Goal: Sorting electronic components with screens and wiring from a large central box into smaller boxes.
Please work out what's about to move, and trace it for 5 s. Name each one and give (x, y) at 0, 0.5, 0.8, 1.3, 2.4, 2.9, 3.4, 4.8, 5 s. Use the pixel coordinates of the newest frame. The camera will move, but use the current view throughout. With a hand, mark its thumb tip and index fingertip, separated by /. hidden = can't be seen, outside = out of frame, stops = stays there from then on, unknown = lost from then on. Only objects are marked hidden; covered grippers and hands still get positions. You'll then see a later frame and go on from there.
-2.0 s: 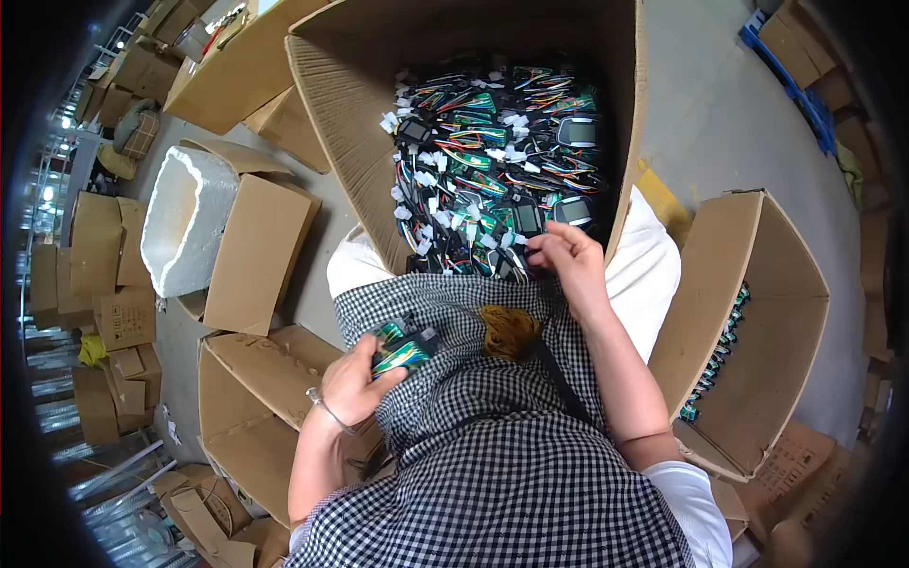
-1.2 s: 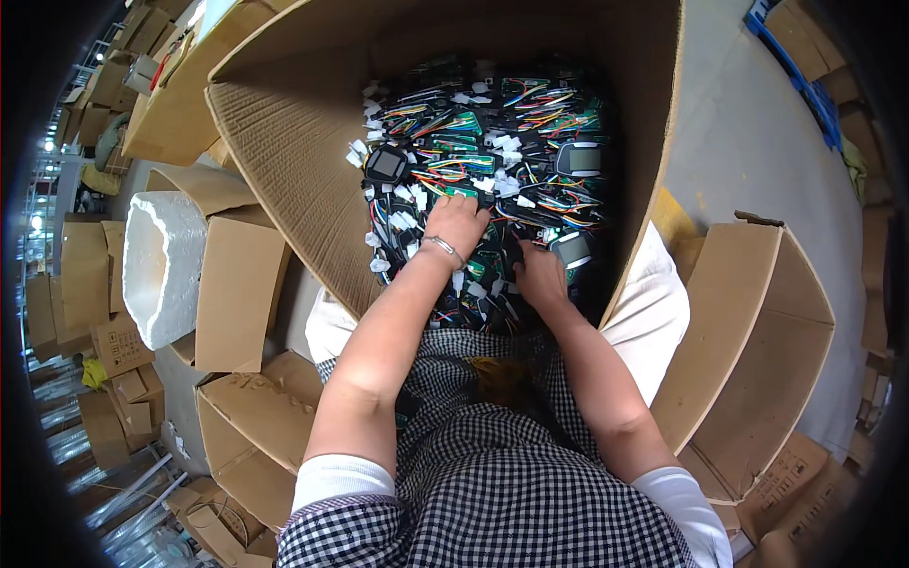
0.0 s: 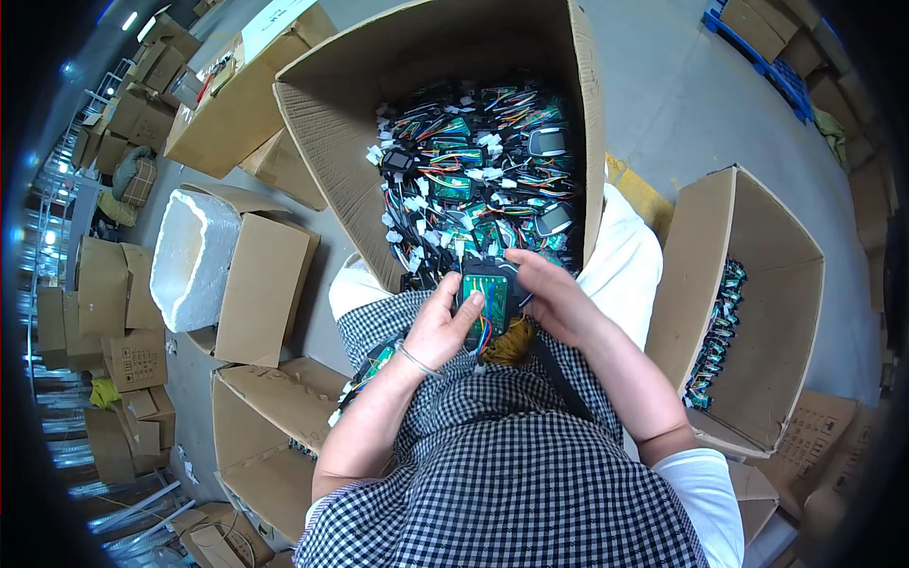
wired display module pair: (487, 295) (500, 283) (459, 280) (408, 289) (485, 299) (490, 298) (453, 274) (367, 360) (392, 362)
left hand: (483, 295)/(481, 281) (505, 310)/(482, 260) (458, 301)/(454, 274) (403, 309)/(409, 290) (480, 319)/(479, 290) (485, 326)/(486, 282) (456, 311)/(456, 257) (363, 384)/(353, 358) (383, 388)/(371, 366)
right hand: (512, 274)/(498, 262) (498, 255)/(501, 227) (480, 233)/(476, 203) (503, 314)/(504, 313) (505, 309)/(500, 300) (522, 287)/(516, 273) (561, 332)/(519, 312) (513, 266)/(508, 248) (425, 324)/(427, 305)

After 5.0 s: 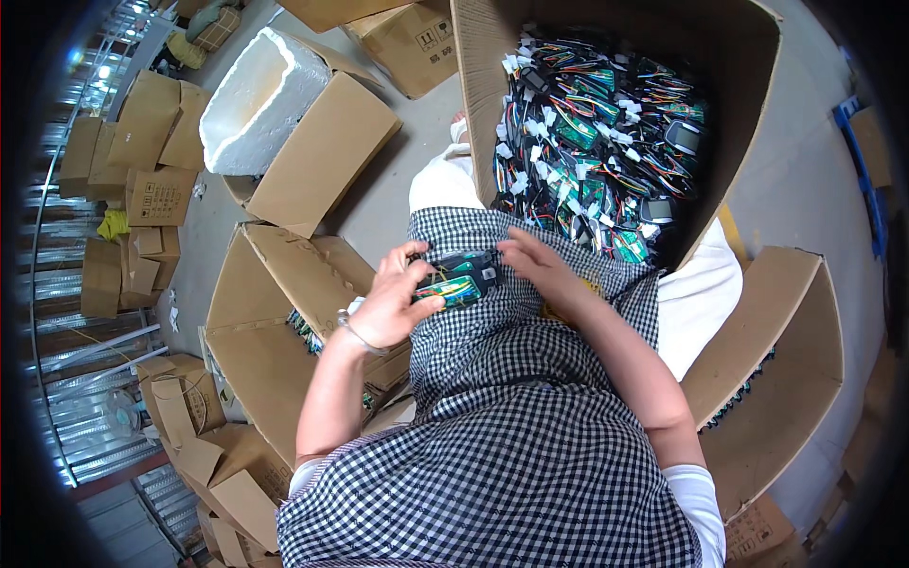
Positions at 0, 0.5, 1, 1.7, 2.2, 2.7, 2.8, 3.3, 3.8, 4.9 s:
wired display module bundle: hidden (470, 313) (469, 247) (753, 365) hidden hidden hidden hidden hidden hidden
wired display module pair: (457, 280) (473, 303) (503, 279) (737, 353) hidden hidden hidden hidden hidden hidden
gray wired display module pair: (656, 210) (656, 210) (656, 210) (656, 210) (656, 210) (656, 210) (656, 210) (655, 213) (611, 203) (506, 225)
left hand: (436, 304)/(432, 275) (464, 332)/(452, 279) (434, 282)/(430, 215) (607, 237)/(595, 206) (585, 258)/(571, 239) (525, 260)/(533, 251) (541, 254)/(545, 241) (627, 200)/(629, 176) (609, 196)/(609, 187) (507, 244)/(511, 222)
right hand: (507, 254)/(510, 234) (479, 330)/(469, 269) (463, 361)/(559, 208) (717, 368)/(745, 346) (674, 354)/(695, 328) (787, 340)/(795, 335) (818, 328)/(829, 318) (653, 207)/(659, 215) (633, 211)/(632, 200) (566, 261)/(570, 254)

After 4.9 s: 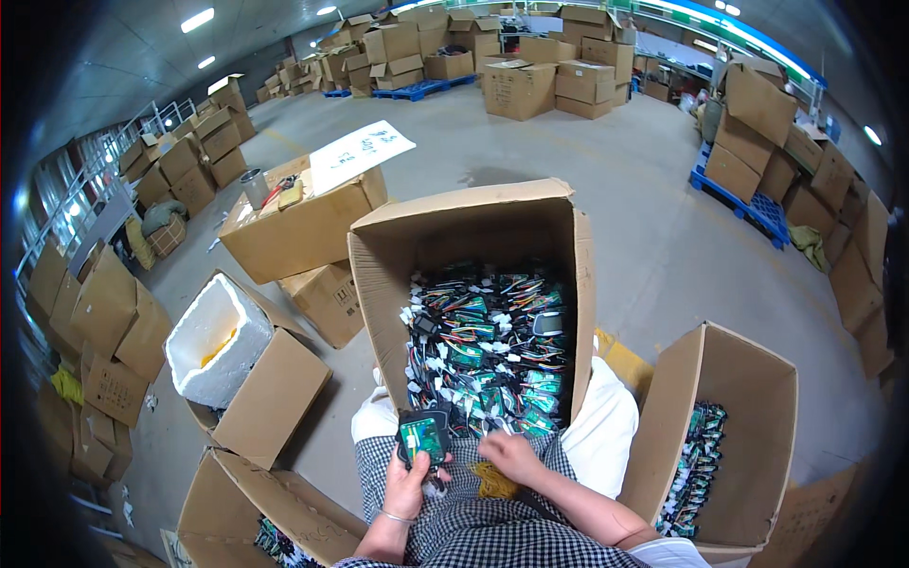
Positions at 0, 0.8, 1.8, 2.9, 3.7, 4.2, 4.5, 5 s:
gray wired display module pair: (422, 439) (445, 459) (454, 465) (389, 485) stops
black wired display module: (425, 325) (425, 325) (425, 325) (425, 325) (435, 341) (458, 382) (467, 416) (474, 430)
gray wired display module: (548, 324) (548, 324) (548, 324) (548, 324) (512, 319) (464, 398) (483, 411) (493, 421)
left hand: (426, 451)/(427, 436) (436, 473)/(443, 462) (452, 479)/(448, 463) (404, 430)/(395, 409) (427, 352)/(422, 345) (448, 406)/(452, 397) (448, 415)/(464, 405) (461, 445)/(441, 402)
right hand: (481, 452)/(484, 447) (480, 465)/(479, 462) (477, 468)/(457, 412) (534, 350)/(559, 333) (521, 330)/(522, 322) (462, 429)/(455, 409) (489, 427)/(492, 410) (503, 420)/(507, 401)

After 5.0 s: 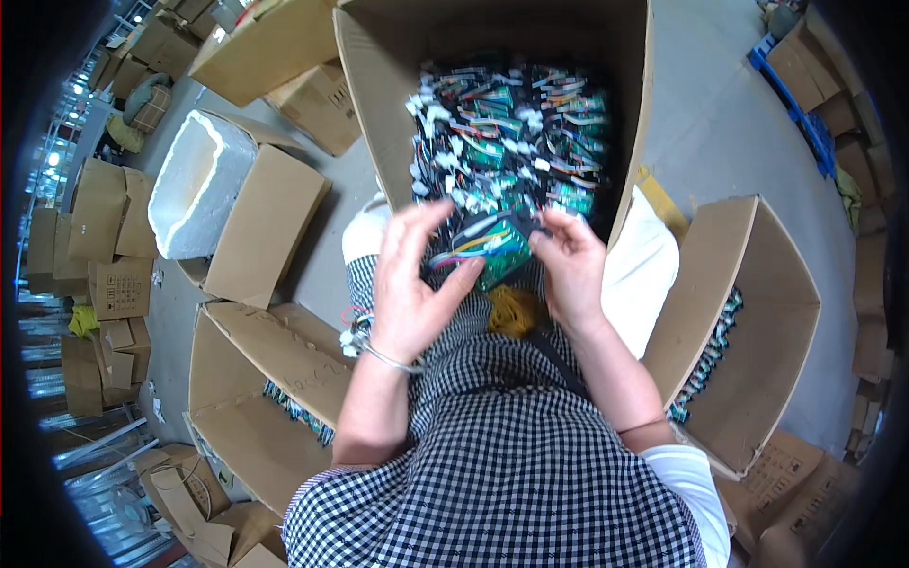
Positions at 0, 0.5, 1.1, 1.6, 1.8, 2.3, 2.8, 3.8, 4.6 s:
black wired display module: (493, 248) (422, 283) (425, 297) (487, 280) (476, 284) (479, 270) (440, 263) (394, 293) (386, 295)
gray wired display module: (518, 237) (446, 277) (446, 295) (511, 282) (501, 284) (505, 269) (465, 259) (412, 300) hidden
wired circuit board module pair: hidden hidden hidden hidden hidden hidden hidden (570, 155) (530, 281)
yellow rubber band: hidden hidden (514, 288) (531, 271) (525, 284) (571, 283) (440, 285) hidden hidden
left hand: (474, 268)/(449, 205) (404, 298)/(423, 286) (412, 312)/(415, 286) (466, 289)/(477, 269) (455, 291)/(478, 276) (455, 282)/(471, 266) (437, 287)/(443, 271) (376, 311)/(369, 284) (519, 310)/(547, 296)
right hand: (530, 237)/(536, 212) (520, 276)/(516, 272) (521, 287)/(522, 289) (509, 281)/(510, 276) (529, 277)/(528, 268) (613, 278)/(565, 212) (530, 240)/(517, 212) (562, 171)/(567, 158) (561, 234)/(515, 229)

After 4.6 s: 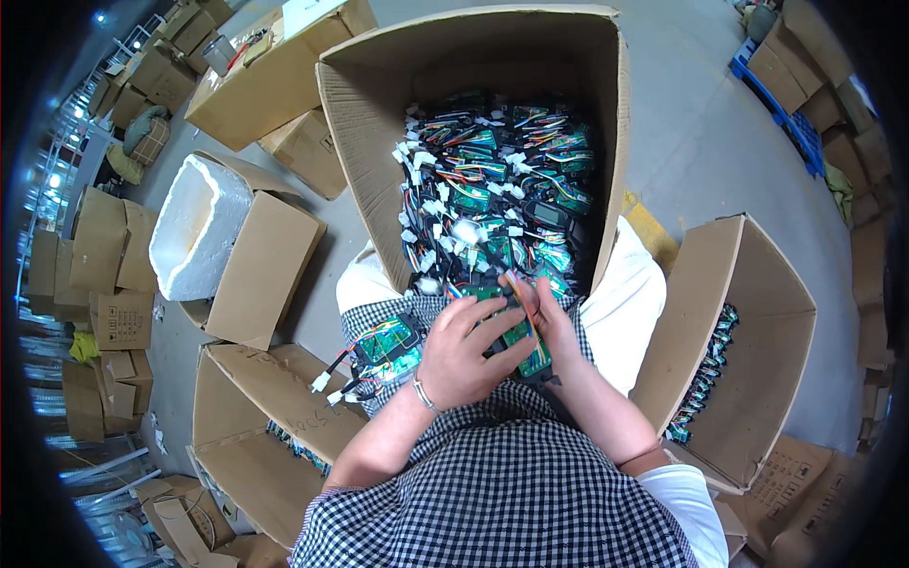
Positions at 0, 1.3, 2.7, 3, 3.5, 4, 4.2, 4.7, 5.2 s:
wired circuit board module pair: (514, 329) (472, 311) (476, 311) (468, 318) (457, 318) (425, 330) (454, 377) (406, 385) (404, 387)
yellow rubber band: hidden hidden (510, 317) (508, 321) (538, 357) (422, 353) hidden hidden hidden
left hand: (505, 358)/(530, 344) (486, 329)/(473, 296) (465, 330)/(474, 322) (444, 330)/(479, 330) (444, 338)/(466, 329) (426, 361)/(431, 346) (447, 389)/(442, 374) (391, 393)/(378, 374) (529, 216)/(527, 202)
right hand: (544, 282)/(501, 279) (503, 296)/(511, 249) (507, 323)/(510, 319) (523, 326)/(520, 321) (595, 352)/(545, 292) (502, 328)/(494, 269) (486, 386)/(461, 335) (552, 245)/(577, 223) (560, 247)/(574, 225)

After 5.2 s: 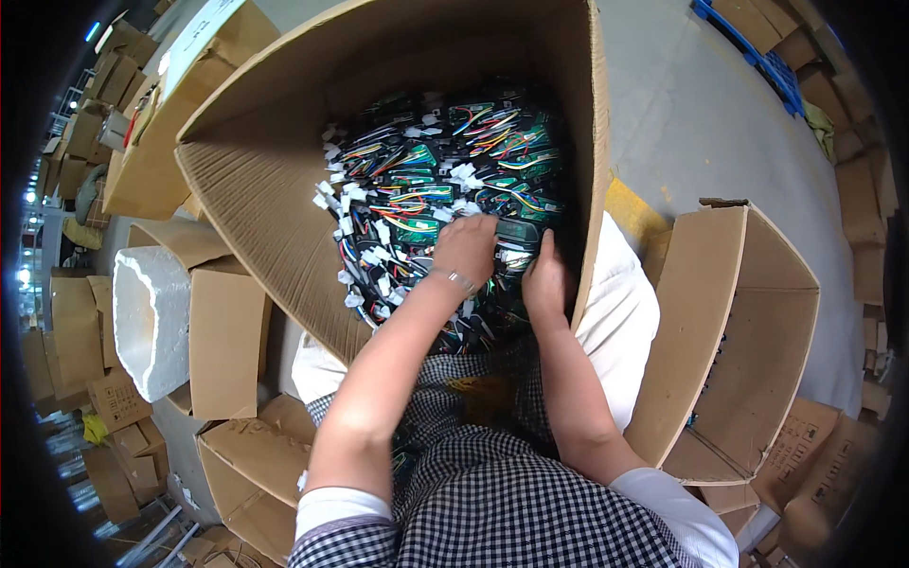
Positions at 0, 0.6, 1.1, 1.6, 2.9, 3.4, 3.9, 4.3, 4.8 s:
wired circuit board module pair: (514, 239) (526, 255) (462, 342) (468, 408) (413, 404) (413, 396) (396, 394) (397, 391) (428, 393)
left hand: (495, 243)/(490, 225) (440, 249)/(426, 229) (445, 374)/(463, 336) (452, 442)/(454, 382) (410, 433)/(404, 401) (409, 424)/(405, 391) (393, 420)/(396, 389) (392, 419)/(392, 384) (424, 423)/(419, 396)
right hand: (537, 264)/(550, 234) (538, 277)/(558, 246) (475, 371)/(504, 324) (492, 420)/(512, 322) (505, 354)/(511, 349) (485, 323)/(493, 311) (512, 296)/(513, 289) (515, 297)/(514, 293) (517, 311)/(518, 299)

